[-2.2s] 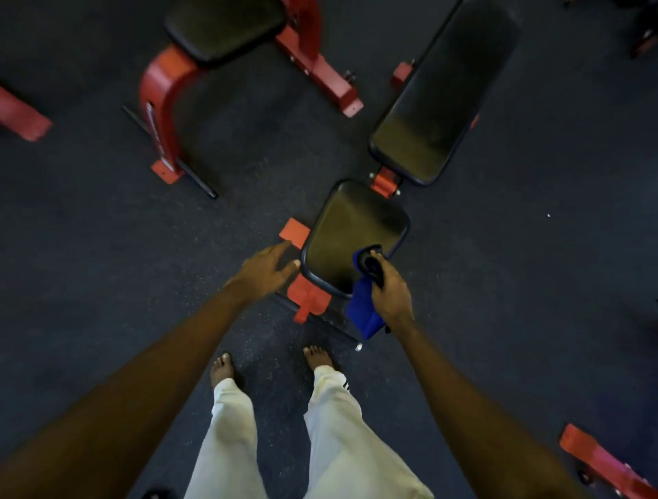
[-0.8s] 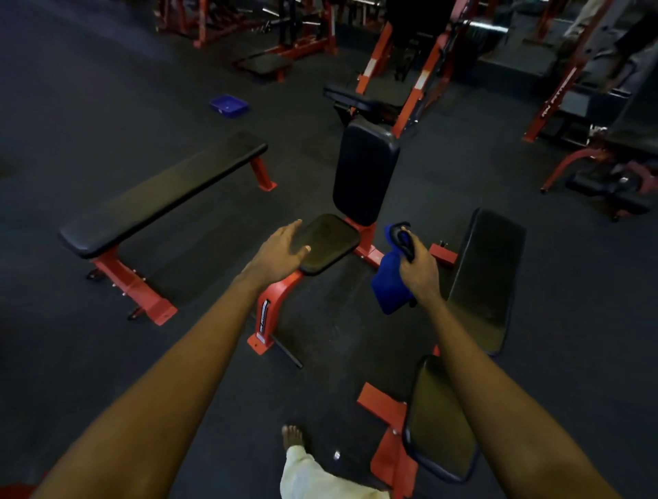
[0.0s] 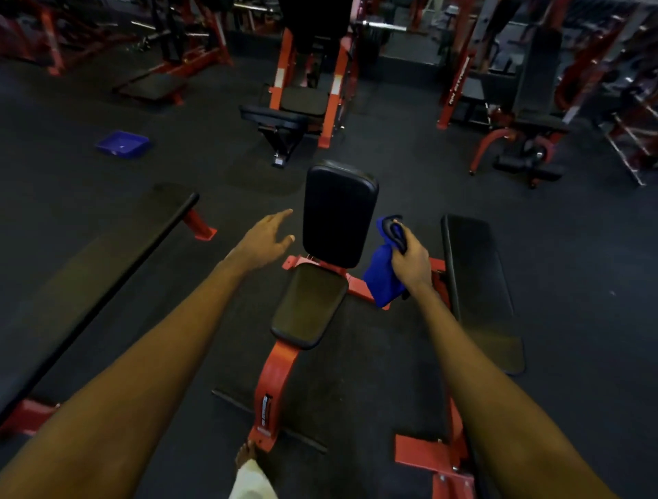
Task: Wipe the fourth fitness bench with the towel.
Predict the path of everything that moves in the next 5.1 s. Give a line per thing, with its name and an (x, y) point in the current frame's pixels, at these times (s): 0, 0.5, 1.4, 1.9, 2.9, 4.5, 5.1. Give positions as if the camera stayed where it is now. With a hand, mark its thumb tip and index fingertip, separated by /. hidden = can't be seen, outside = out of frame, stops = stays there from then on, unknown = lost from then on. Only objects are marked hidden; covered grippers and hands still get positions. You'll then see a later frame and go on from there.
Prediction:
blue and black towel: (387, 262) (351, 231) (336, 189) (347, 183) (336, 169) (306, 190) (304, 207)
left hand: (290, 240)/(287, 210) (272, 193)/(280, 172) (315, 170)/(327, 161) (314, 169)/(330, 160) (329, 157)/(335, 162) (341, 170)/(360, 169) (341, 167)/(360, 168)
right hand: (395, 250)/(398, 225) (360, 220)/(366, 200) (344, 182)/(358, 174) (355, 175)/(372, 174) (334, 171)/(354, 166) (311, 194)/(312, 208) (310, 211)/(313, 221)

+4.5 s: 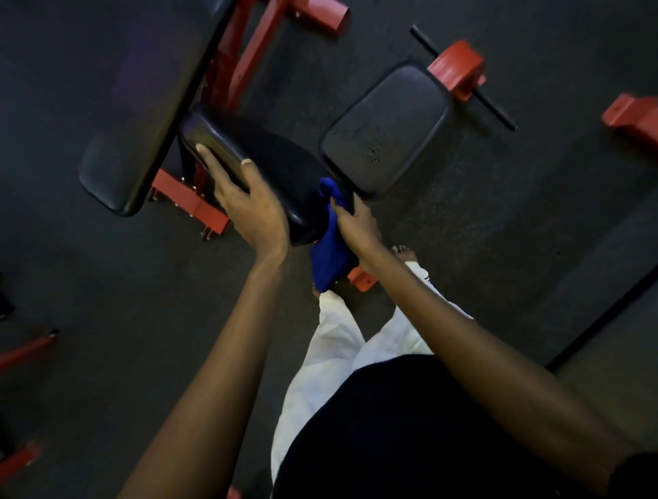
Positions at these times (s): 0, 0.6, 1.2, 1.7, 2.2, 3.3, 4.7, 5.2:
blue and black towel: (332, 237) (345, 224) (353, 206) (340, 199) (309, 178) (335, 188) (266, 143) (252, 125)
left hand: (245, 166)/(200, 154) (243, 156)/(198, 152) (244, 163)/(202, 155) (237, 172)/(205, 160) (238, 180)/(208, 162) (261, 157)/(212, 166) (224, 143)/(181, 140) (220, 132)/(177, 132)
right hand: (329, 203)/(337, 194) (341, 199)/(341, 191) (344, 189)/(347, 195) (321, 174)/(318, 179) (276, 157)/(275, 159) (317, 169)/(320, 167) (249, 129)/(232, 110) (222, 106)/(219, 110)

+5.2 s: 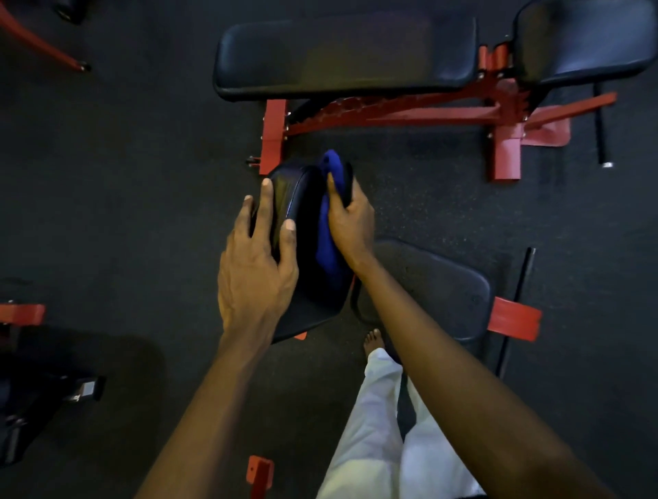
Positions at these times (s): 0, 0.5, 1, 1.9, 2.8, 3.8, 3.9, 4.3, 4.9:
blue and black towel: (330, 214) (334, 250) (343, 277) (432, 299) (443, 284) (424, 269) (425, 269) (437, 277) (408, 279)
left hand: (286, 221)/(262, 179) (308, 228)/(264, 181) (304, 230)/(259, 187) (363, 357)/(349, 347) (393, 304)/(362, 301) (388, 301)/(359, 299) (391, 305)/(363, 306) (417, 317)/(396, 329) (416, 319)/(395, 331)
right hand: (328, 181)/(327, 174) (338, 228)/(352, 220) (351, 250)/(358, 250) (419, 308)/(428, 265) (430, 284)/(442, 258) (411, 275)/(405, 249) (413, 276)/(405, 251) (426, 286)/(413, 262) (405, 292)/(382, 275)

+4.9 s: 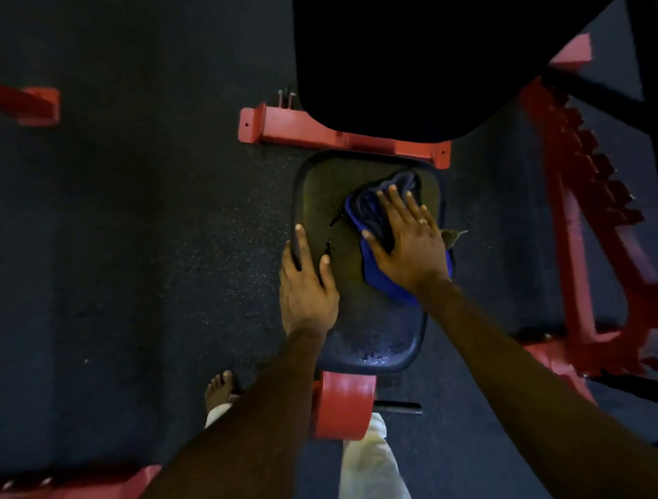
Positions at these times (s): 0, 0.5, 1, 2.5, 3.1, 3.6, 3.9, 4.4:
blue and black towel: (389, 233) (404, 242) (409, 233) (356, 213) (306, 226) (339, 272) (338, 214) (408, 238)
left hand: (324, 256)/(297, 227) (321, 260)/(291, 233) (322, 259)/(292, 231) (310, 292)/(294, 252) (226, 261)/(231, 255) (270, 211)/(275, 199) (289, 215)/(289, 199) (330, 203)/(319, 166)
right hand: (366, 231)/(385, 191) (387, 230)/(412, 194) (399, 216)/(437, 186) (329, 197)/(348, 163) (281, 233)/(283, 201) (325, 271)/(331, 230) (315, 217)/(314, 176) (395, 226)/(426, 197)

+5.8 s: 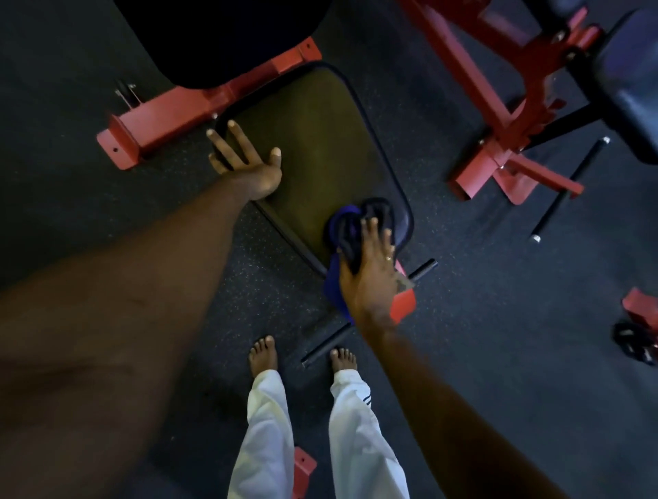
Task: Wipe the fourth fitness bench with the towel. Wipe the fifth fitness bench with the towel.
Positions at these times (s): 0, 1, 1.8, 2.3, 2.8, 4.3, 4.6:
blue and black towel: (358, 253) (358, 263) (384, 236) (315, 270) outside outside outside
left hand: (289, 144)/(246, 134) (271, 147)/(238, 120) (259, 185)/(224, 151) (101, 334)/(60, 316) outside outside outside
right hand: (343, 256)/(366, 220) (352, 280)/(357, 235) (385, 218)/(398, 190) (304, 261)/(297, 215) outside outside outside

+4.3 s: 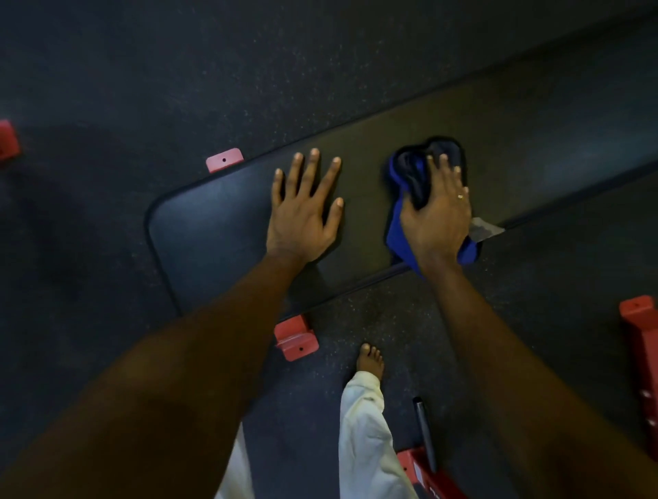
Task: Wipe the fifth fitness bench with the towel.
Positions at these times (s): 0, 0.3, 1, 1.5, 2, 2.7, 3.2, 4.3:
blue and black towel: (427, 202) (350, 256) (228, 265) (180, 248) (242, 293) (225, 224) (268, 223) (330, 244)
left hand: (339, 202)/(330, 162) (303, 211)/(291, 170) (145, 235)/(144, 202) (116, 255)/(134, 245) (150, 230)/(158, 210) (143, 225)/(150, 211) (169, 217)/(147, 194) (210, 201)/(198, 175)
right hand: (406, 191)/(435, 159) (329, 258)/(350, 219) (206, 271)/(210, 226) (159, 259)/(153, 216) (247, 308)/(231, 266) (194, 222)/(202, 179) (246, 222)/(256, 176) (318, 231)/(348, 195)

